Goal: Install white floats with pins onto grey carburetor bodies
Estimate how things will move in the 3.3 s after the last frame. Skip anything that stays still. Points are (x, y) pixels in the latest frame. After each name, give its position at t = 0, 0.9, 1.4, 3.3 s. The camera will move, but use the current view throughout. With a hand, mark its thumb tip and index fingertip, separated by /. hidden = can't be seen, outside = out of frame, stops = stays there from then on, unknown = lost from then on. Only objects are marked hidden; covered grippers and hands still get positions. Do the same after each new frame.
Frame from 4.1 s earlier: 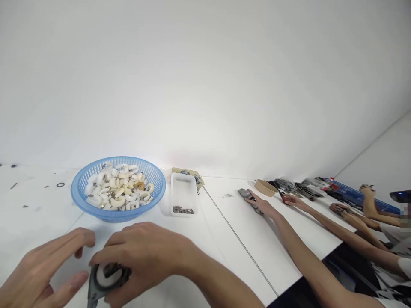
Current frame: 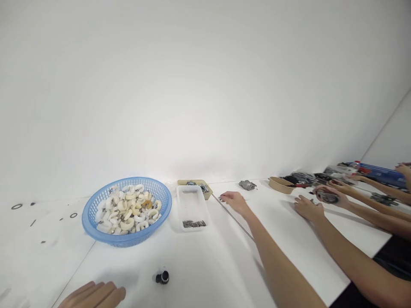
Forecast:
small black plastic fitting: (162, 277) (166, 274) (161, 276) (154, 283)
right hand: (221, 196)/(222, 197) (150, 282)/(157, 269) (159, 292)/(155, 270) (199, 205)/(198, 206)

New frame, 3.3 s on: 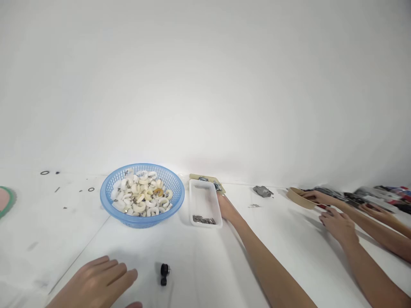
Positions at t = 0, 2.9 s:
small black plastic fitting: (164, 273) (155, 250)
left hand: (137, 292)/(136, 281) (148, 281)/(141, 265)
right hand: (211, 204)/(209, 204) (159, 253)/(153, 253)

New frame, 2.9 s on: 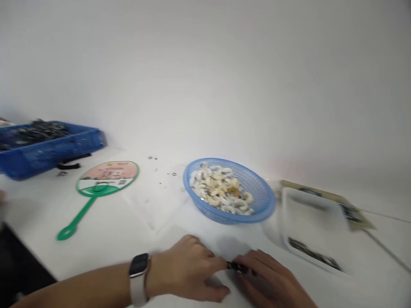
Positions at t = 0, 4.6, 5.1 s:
small black plastic fitting: (236, 267) (229, 292) (228, 294)
left hand: (229, 298)/(218, 273) (228, 298)/(233, 291) (230, 303)/(231, 296)

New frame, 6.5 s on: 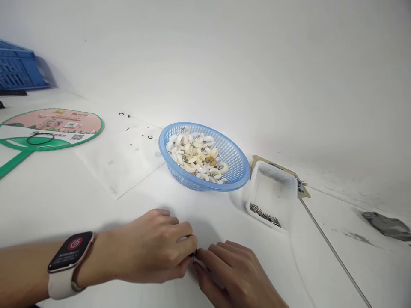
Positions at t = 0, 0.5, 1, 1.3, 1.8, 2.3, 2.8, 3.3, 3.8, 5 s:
small black plastic fitting: (194, 254) (191, 255) (192, 249) (193, 251) (191, 248) (192, 248) (198, 246) (200, 246) (200, 243) (190, 252)
right hand: (201, 258)/(205, 276) (204, 256)/(203, 271) (202, 254)/(200, 256) (202, 253)/(196, 256) (204, 251)/(196, 252) (201, 250)/(195, 251) (209, 247)/(201, 247) (208, 248)/(199, 246) (213, 245)/(202, 245) (201, 254)/(193, 259)

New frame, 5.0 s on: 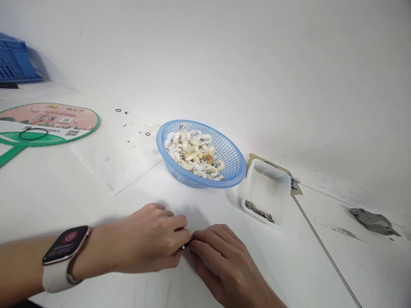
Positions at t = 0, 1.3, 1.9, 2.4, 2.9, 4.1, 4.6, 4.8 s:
small black plastic fitting: (186, 246) hidden (197, 243) (191, 244) (197, 239) (190, 243) (196, 238) (193, 236)
left hand: (180, 246)/(176, 243) (179, 239)/(181, 240) (184, 241)/(187, 240) (181, 244)/(185, 239) (182, 247)/(182, 240) (181, 241)/(182, 238) (179, 237)/(177, 239) (180, 236)/(178, 240)
right hand: (198, 249)/(190, 253) (199, 244)/(191, 244) (205, 243)/(197, 239) (200, 244)/(193, 243) (206, 239)/(198, 236) (199, 246)/(192, 243) (203, 243)/(194, 235) (204, 243)/(194, 239)

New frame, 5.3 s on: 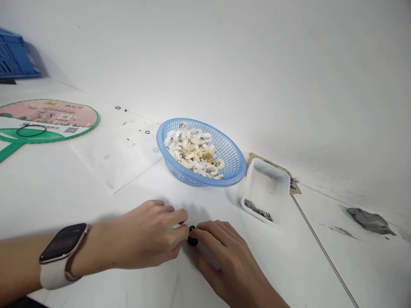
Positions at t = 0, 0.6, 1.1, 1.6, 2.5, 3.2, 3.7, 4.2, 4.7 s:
right hand: (200, 243)/(189, 240) (209, 243)/(193, 238) (206, 241)/(192, 234) (212, 243)/(190, 230) (204, 239)/(193, 236) (205, 239)/(193, 237) (206, 240)/(194, 238) (211, 245)/(194, 239) (204, 241)/(192, 239)

